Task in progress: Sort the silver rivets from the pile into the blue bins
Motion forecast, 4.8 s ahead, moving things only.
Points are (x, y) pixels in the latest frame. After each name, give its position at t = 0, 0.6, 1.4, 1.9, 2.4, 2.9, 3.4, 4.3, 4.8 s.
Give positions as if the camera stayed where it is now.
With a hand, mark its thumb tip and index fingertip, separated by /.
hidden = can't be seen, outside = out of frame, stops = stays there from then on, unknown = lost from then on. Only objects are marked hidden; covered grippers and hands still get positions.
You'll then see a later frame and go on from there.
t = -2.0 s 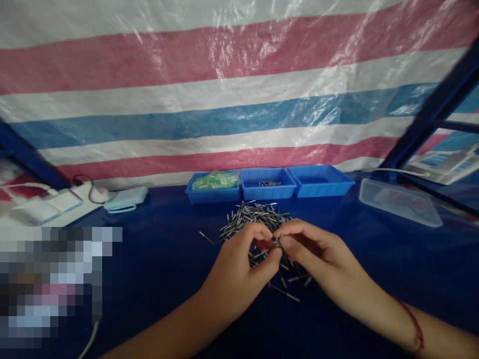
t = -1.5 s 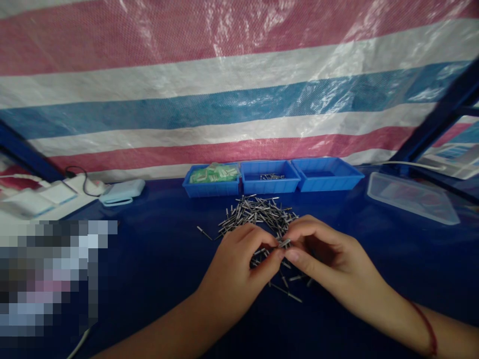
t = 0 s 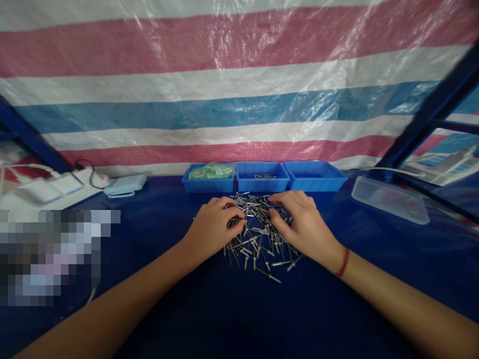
left hand: (243, 221)/(245, 220) (244, 217)/(242, 218) (263, 232)/(268, 234) (264, 237)/(269, 233) (264, 233)/(269, 233) (265, 232)/(266, 230) (259, 227)/(260, 224) (234, 209)/(241, 204) (238, 217)/(242, 214)
right hand: (274, 211)/(269, 204) (274, 219)/(267, 216) (269, 225)/(265, 236) (272, 224)/(270, 242) (272, 232)/(264, 228) (275, 230)/(269, 225) (275, 227)/(269, 222) (275, 181)/(273, 176) (280, 204)/(274, 199)

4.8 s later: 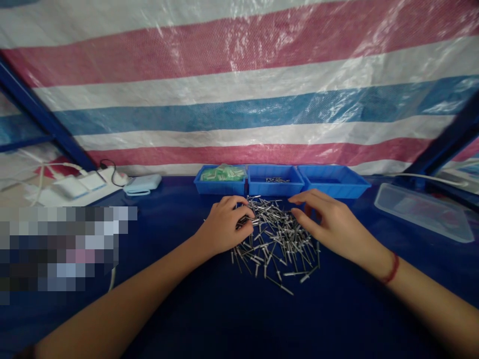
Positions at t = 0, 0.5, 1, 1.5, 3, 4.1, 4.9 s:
left hand: (249, 220)/(253, 218) (248, 218)/(250, 218) (255, 212)/(257, 215) (270, 228)/(275, 227) (245, 214)/(249, 211) (250, 219)/(252, 223) (247, 222)/(253, 226)
right hand: (294, 210)/(287, 204) (288, 222)/(279, 216) (282, 223)/(277, 220) (279, 228)/(272, 224) (288, 194)/(286, 188) (289, 214)/(283, 212) (287, 216)/(280, 214)

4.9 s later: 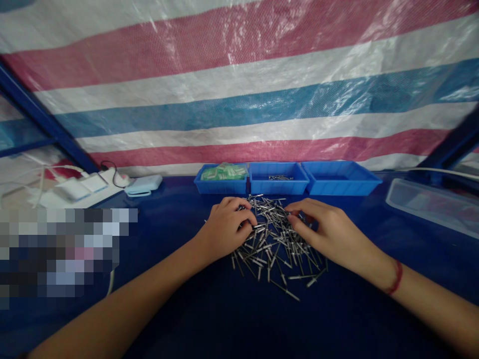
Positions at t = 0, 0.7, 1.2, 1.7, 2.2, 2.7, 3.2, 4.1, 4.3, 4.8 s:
left hand: (249, 222)/(256, 226) (254, 224)/(256, 224) (256, 225)/(258, 226) (272, 228)/(276, 227) (272, 227)/(274, 225) (271, 226)/(278, 223) (272, 227)/(278, 229) (254, 220)/(262, 218) stops
right hand: (291, 216)/(284, 213) (290, 219)/(282, 216) (289, 220)/(282, 217) (277, 232)/(273, 238) (275, 232)/(267, 241) (277, 228)/(270, 232) (285, 234)/(280, 233) (304, 191)/(304, 195) (301, 203)/(297, 206) (296, 209)/(292, 213)

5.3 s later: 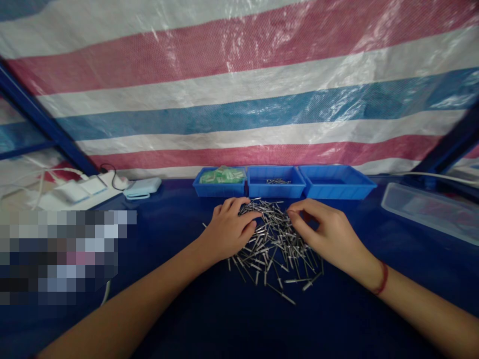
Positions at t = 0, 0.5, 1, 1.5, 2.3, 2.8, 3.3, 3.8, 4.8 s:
left hand: (254, 222)/(262, 216) (254, 224)/(259, 221) (258, 216)/(259, 217) (273, 231)/(279, 227) (267, 226)/(265, 210) (259, 224)/(263, 209) (259, 209)/(265, 210) (266, 220)/(271, 221) (271, 225)/(276, 223)
right hand: (292, 214)/(288, 217) (291, 214)/(287, 217) (287, 219)/(283, 220) (279, 231)/(271, 226) (286, 219)/(279, 220) (299, 186)/(296, 186) (301, 201)/(296, 204) (298, 205)/(291, 208) (293, 211)/(287, 215)

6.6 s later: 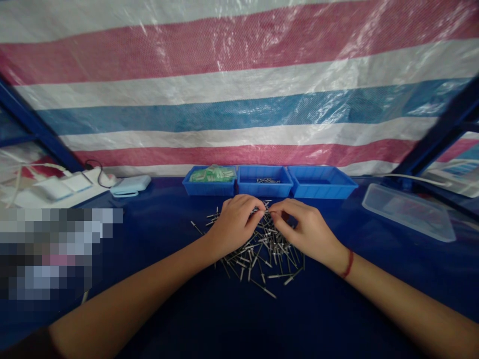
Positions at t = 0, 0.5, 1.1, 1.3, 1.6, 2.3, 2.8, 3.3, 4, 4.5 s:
silver rivet: (267, 211) (266, 212) (263, 219) (264, 216) (267, 209) (269, 207) (268, 206) (277, 162) hidden hidden
left hand: (263, 212)/(264, 213) (260, 211)/(263, 211) (258, 215)/(264, 213) (257, 215)/(266, 214) (268, 214)/(267, 211) (267, 213)/(269, 212) (266, 210)/(266, 207) (248, 188)/(248, 190) (251, 215)/(254, 218) (255, 218)/(252, 219)
right hand: (274, 215)/(268, 217) (271, 214)/(270, 221) (267, 226)/(264, 227) (270, 219)/(264, 219) (274, 212)/(269, 212) (270, 211)/(270, 206) (270, 211)/(267, 208) (279, 167)/(275, 172) (294, 197)/(289, 200) (284, 205)/(280, 210)

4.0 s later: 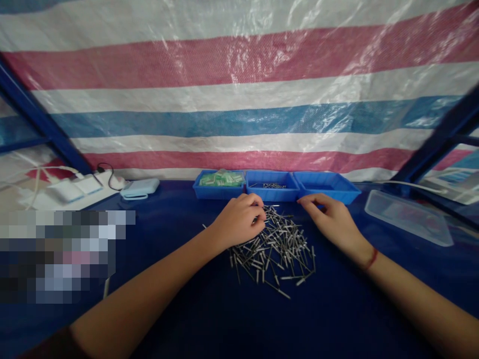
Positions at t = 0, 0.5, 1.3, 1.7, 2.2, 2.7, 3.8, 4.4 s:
silver rivet: hidden hidden hidden (279, 212) (284, 213) (284, 214) (283, 212) (292, 172)
left hand: (263, 219)/(265, 222) (266, 221)/(262, 222) (267, 227)/(263, 227) (275, 213)/(273, 214) (281, 216)/(281, 217) (284, 219)/(283, 220) (280, 214)/(279, 211) (249, 214)/(252, 209)
right hand: (303, 202)/(297, 205) (295, 210)/(291, 214) (289, 216)/(286, 221) (287, 217)/(283, 217) (287, 217)/(285, 219) (289, 215)/(283, 214) (288, 216)/(281, 219) (297, 177)/(292, 177)

